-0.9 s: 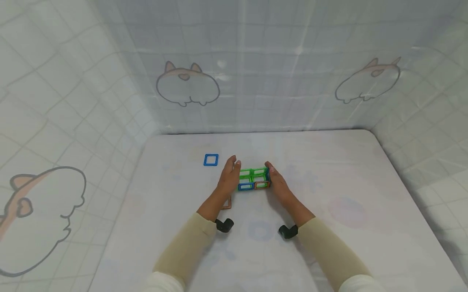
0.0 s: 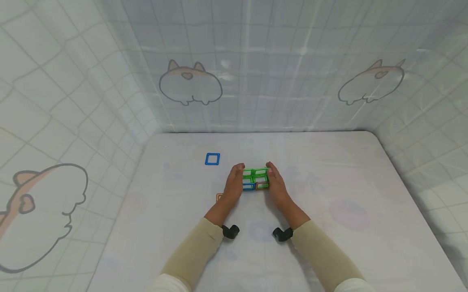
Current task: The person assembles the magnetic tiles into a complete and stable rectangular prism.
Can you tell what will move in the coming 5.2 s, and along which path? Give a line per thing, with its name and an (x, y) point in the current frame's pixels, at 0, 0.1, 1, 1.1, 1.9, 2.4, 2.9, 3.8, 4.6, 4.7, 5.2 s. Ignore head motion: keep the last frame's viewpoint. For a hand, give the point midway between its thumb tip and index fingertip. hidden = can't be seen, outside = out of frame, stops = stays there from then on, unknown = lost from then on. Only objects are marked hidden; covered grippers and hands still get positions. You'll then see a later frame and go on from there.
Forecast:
orange square magnetic tile: (222, 200) (222, 200) (222, 200) (222, 200) (223, 201) (222, 201) (222, 201) (228, 188) (244, 175) (245, 175) (248, 176)
left hand: (235, 164) (230, 165) (216, 186) (216, 188) (217, 202) (215, 199) (215, 203) (222, 190) (238, 176) (239, 176) (242, 177)
right hand: (264, 166) (266, 166) (272, 169) (273, 169) (274, 172) (275, 173) (279, 175) (273, 179) (272, 182) stops

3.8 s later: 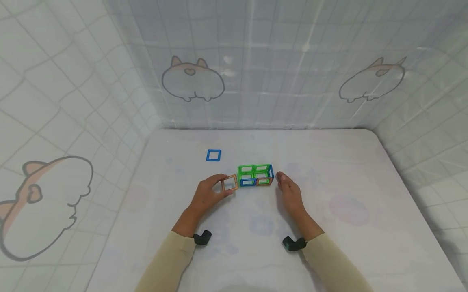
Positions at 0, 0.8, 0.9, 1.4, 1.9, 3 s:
orange square magnetic tile: (230, 183) (245, 170) (246, 171) stops
left hand: (223, 185) (240, 172) (241, 172) stops
right hand: (274, 175) (273, 178) (273, 179) (270, 177) (265, 171) (259, 171)

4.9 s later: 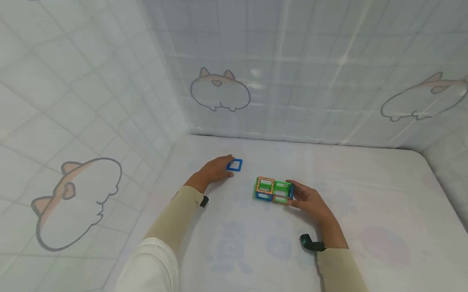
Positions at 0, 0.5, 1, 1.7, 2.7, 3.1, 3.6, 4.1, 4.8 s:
blue square magnetic tile: (235, 165) (237, 169) (239, 171) (248, 173) (273, 184) (281, 188) stops
left hand: (227, 166) (231, 170) (233, 173) (242, 176) (266, 189) (273, 192) (276, 194) stops

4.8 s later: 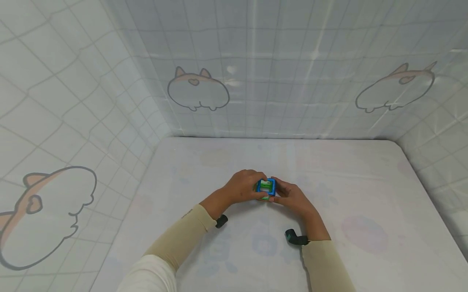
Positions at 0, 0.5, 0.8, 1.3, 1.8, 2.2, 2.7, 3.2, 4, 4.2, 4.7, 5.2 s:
left hand: (262, 190) (255, 185) (245, 184) (241, 185) (241, 186) (239, 187) (239, 188) (239, 187) (238, 185) (233, 182) (235, 186) (236, 186)

